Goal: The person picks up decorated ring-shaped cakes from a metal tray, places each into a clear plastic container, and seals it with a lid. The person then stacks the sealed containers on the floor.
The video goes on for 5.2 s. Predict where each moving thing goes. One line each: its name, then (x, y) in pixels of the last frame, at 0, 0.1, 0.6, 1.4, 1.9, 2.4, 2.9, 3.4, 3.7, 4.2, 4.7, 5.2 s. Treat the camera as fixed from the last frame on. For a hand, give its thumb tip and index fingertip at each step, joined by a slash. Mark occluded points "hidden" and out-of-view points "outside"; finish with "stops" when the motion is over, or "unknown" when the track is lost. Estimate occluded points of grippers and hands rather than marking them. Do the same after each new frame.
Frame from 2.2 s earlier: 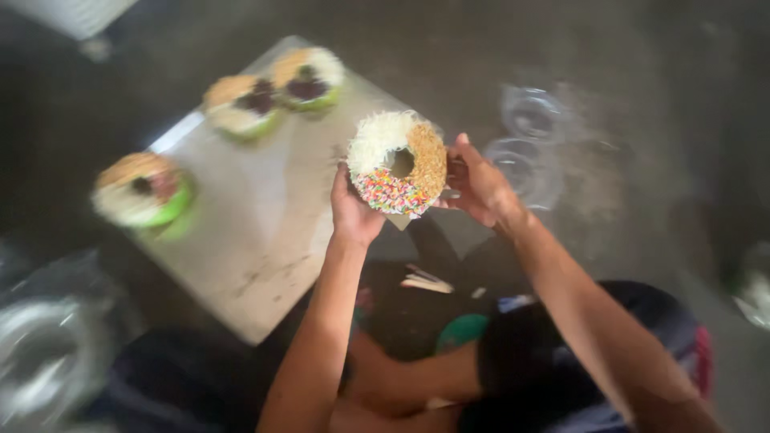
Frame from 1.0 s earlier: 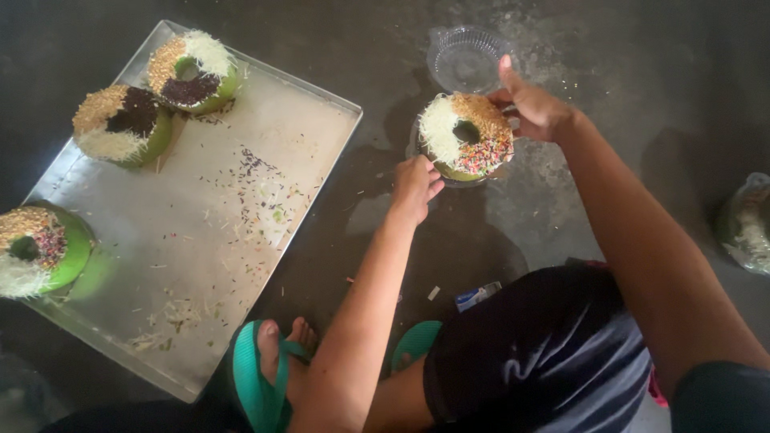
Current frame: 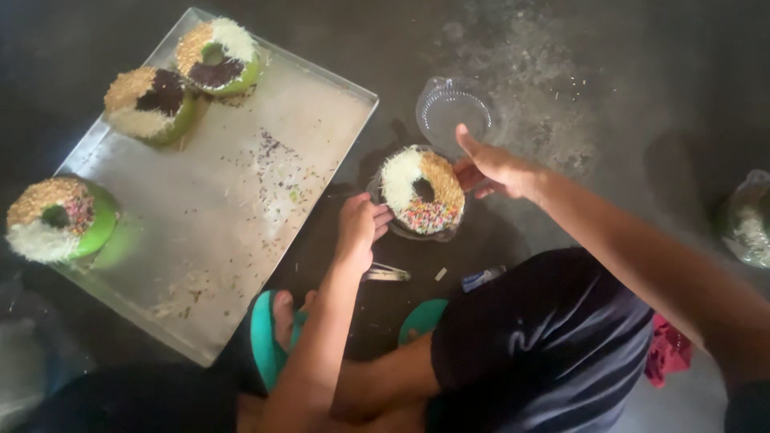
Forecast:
green ring cake with cheese, nuts and rainbow sprinkles: (422, 190) (419, 196) (450, 209) stops
clear plastic cake container with lid: (438, 156) (439, 162) (443, 165) (439, 163) (439, 163) (440, 161) (445, 150) (444, 172) (440, 177) (441, 176) (441, 173) (447, 181)
left hand: (370, 204)/(368, 193) (365, 208)/(365, 198) (363, 203)/(361, 195) (425, 236)/(393, 187) (432, 239)/(401, 188) (350, 202)/(341, 189) (389, 197)/(391, 198) (421, 159)/(417, 154) (472, 151)/(474, 137) (472, 154)/(472, 142) (468, 156)/(471, 145) (478, 170)/(478, 162)
right hand: (462, 127)/(450, 177) (462, 134)/(448, 186) (489, 125)/(499, 125) (537, 116)/(535, 110) (527, 93)/(529, 100) (495, 106)/(502, 94) (511, 83)/(508, 80) (501, 149)/(498, 144) (490, 160)/(485, 149) (489, 156)/(486, 152) (485, 162)/(484, 158) (485, 180)/(470, 144)

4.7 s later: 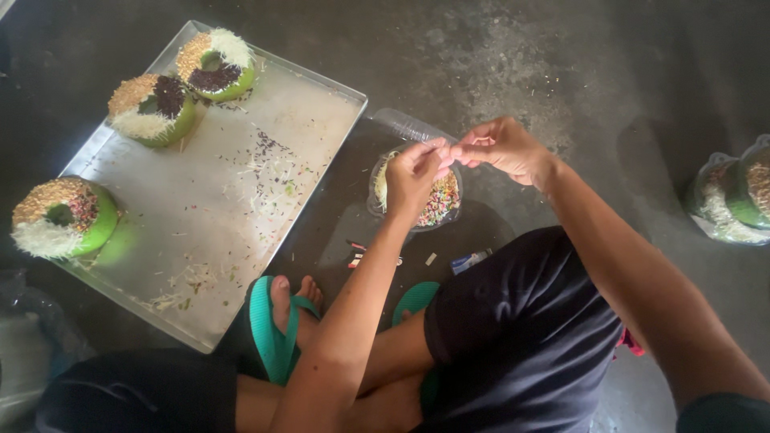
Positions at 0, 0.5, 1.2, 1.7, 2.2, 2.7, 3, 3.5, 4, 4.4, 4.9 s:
clear plastic cake container with lid: (417, 168) (422, 174) (426, 198) (428, 198) (434, 194) (429, 197) (431, 195) (432, 199) (427, 200) (425, 202) (425, 196)
left hand: (442, 151)/(444, 142) (451, 163)/(452, 157) (412, 188)/(408, 184) (390, 176)/(404, 180) (385, 174)/(386, 180) (377, 189)/(378, 193) (369, 212)/(373, 211) (391, 209)/(389, 201) (386, 213)/(382, 204) (384, 220)/(376, 211) (386, 212)/(387, 213)
right hand: (459, 156)/(458, 154) (457, 171)/(440, 137) (430, 205)/(415, 174) (428, 193)/(414, 171) (448, 153)/(452, 126) (466, 173)/(470, 171) (480, 161)/(479, 161) (459, 204)/(473, 203) (455, 206)/(466, 217) (455, 215)/(467, 228) (444, 210)/(459, 217)

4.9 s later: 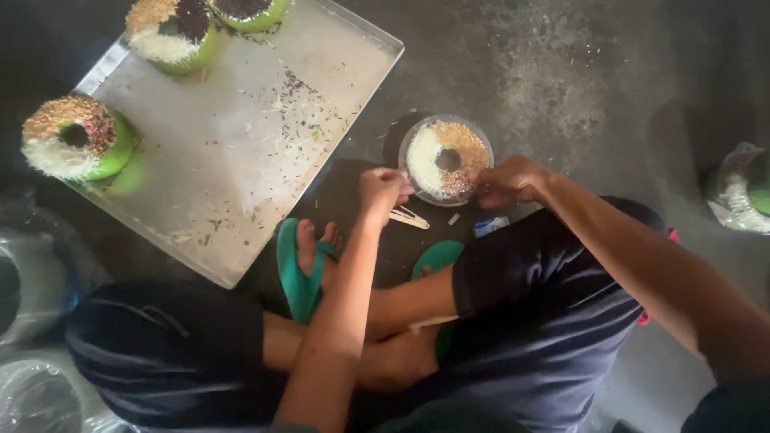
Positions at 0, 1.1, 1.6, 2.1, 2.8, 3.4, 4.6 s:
green ring cake with cheese, nuts and rainbow sprinkles: (448, 160) (344, 160) (309, 161) (283, 166) (291, 175) (286, 179) (289, 188)
clear plastic cake container with lid: (446, 160) (347, 157) (315, 160) (291, 164) (298, 173) (292, 177) (296, 186)
left hand: (405, 172)/(405, 174) (319, 171)/(316, 159) (284, 183)/(288, 160) (260, 189)/(247, 148) (261, 197)/(250, 156) (249, 199)/(248, 157) (248, 204)/(251, 164)
right hand: (465, 176)/(477, 185) (402, 162)/(401, 152) (379, 166)/(378, 170) (373, 167)/(358, 163) (379, 176)/(365, 174) (372, 185)/(362, 177) (367, 199)/(369, 174)

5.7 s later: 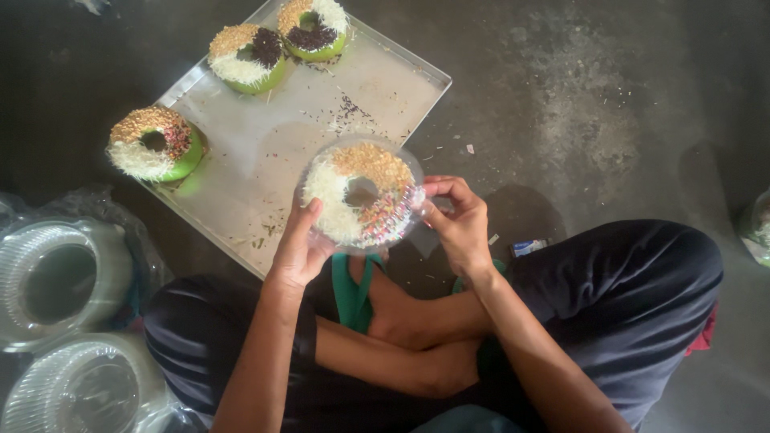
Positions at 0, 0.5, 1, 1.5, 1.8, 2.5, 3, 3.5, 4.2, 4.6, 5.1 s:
green ring cake with cheese, nuts and rainbow sprinkles: (361, 194) (367, 194) (360, 188) (337, 184) (336, 184) (378, 177) (437, 167) (434, 175) (446, 161) (459, 165) (448, 193)
clear plastic cake container with lid: (361, 194) (367, 194) (361, 189) (340, 185) (339, 185) (379, 180) (439, 168) (436, 178) (448, 162) (460, 166) (448, 194)
red cloth: (703, 332) (703, 332) (703, 332) (703, 332) (703, 332) (703, 332) (638, 265) (596, 222) (591, 196) (571, 211) (571, 211)
left hand: (316, 203)/(319, 171) (323, 203)/(325, 172) (313, 201)/(319, 172) (293, 202)/(298, 176) (300, 205)/(289, 174) (334, 194)/(350, 171) (399, 174)/(397, 146) (389, 182)/(394, 157) (407, 164)/(414, 146) (432, 177)/(416, 137) (427, 217)/(402, 166)
right hand: (419, 202)/(421, 192) (424, 198)/(432, 187) (426, 188)/(430, 174) (408, 85)/(417, 88) (410, 158)/(410, 151) (720, 288)/(724, 283) (647, 294)/(643, 289) (661, 236)/(655, 233) (613, 156)/(612, 149) (543, 191)/(526, 193) (507, 211)/(506, 211)

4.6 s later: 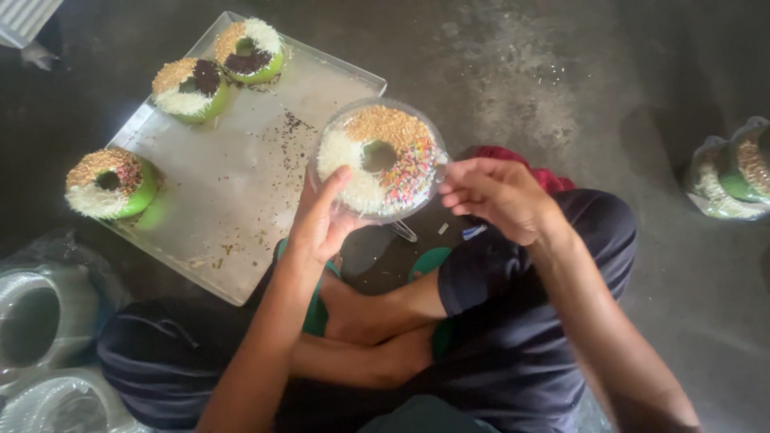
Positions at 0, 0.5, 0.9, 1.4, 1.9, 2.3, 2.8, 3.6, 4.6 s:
green ring cake with cheese, nuts and rainbow sprinkles: (378, 159) (377, 187) (360, 204) (294, 202) (298, 190) (309, 202) (317, 204) (330, 214) (341, 195)
clear plastic cake container with lid: (379, 160) (377, 188) (361, 205) (297, 202) (301, 190) (311, 203) (317, 205) (332, 214) (343, 198)
small metal stapler: (404, 230) (401, 225) (399, 222) (397, 219) (408, 213) (417, 207) (423, 207) (423, 190) (440, 204)
left hand: (345, 174)/(336, 139) (351, 212)/(330, 168) (341, 235)/(313, 186) (277, 231)/(249, 193) (281, 218)/(255, 180) (290, 233)/(262, 186) (302, 237)/(267, 186) (283, 236)/(298, 211) (295, 213)/(311, 195)
right hand: (462, 171)/(450, 176) (440, 196)/(441, 196) (422, 224)/(418, 213) (395, 234)/(401, 202) (406, 200)/(383, 199) (393, 193)/(391, 211) (392, 196)/(392, 211) (409, 162)/(394, 186) (441, 167)/(422, 182)

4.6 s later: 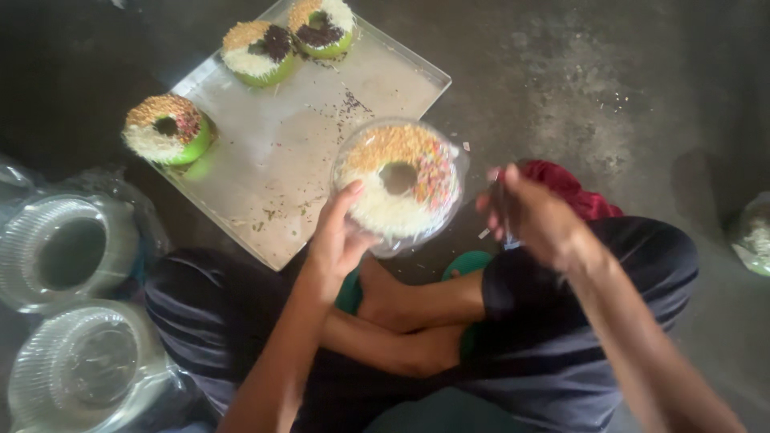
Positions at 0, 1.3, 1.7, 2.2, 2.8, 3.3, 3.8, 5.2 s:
green ring cake with cheese, nuts and rainbow sprinkles: (398, 180) (443, 152) (390, 138) (458, 194) outside outside hidden hidden
clear plastic cake container with lid: (399, 184) (442, 154) (391, 142) (459, 197) outside outside hidden hidden
small metal stapler: (500, 207) (476, 243) (434, 210) (436, 214) stops
left hand: (354, 190)/(366, 175) (432, 176)/(398, 163) (355, 155)/(358, 142) (406, 154)/(431, 165) (585, 140)/(588, 148) (416, 153)/(426, 160) (339, 185)/(340, 179) (16, 235)/(12, 239)
right hand: (511, 170)/(484, 182) (475, 210)/(463, 218) (420, 222)/(428, 212) (601, 186)/(518, 182) outside outside (399, 296)/(378, 256) (245, 183)/(241, 181)

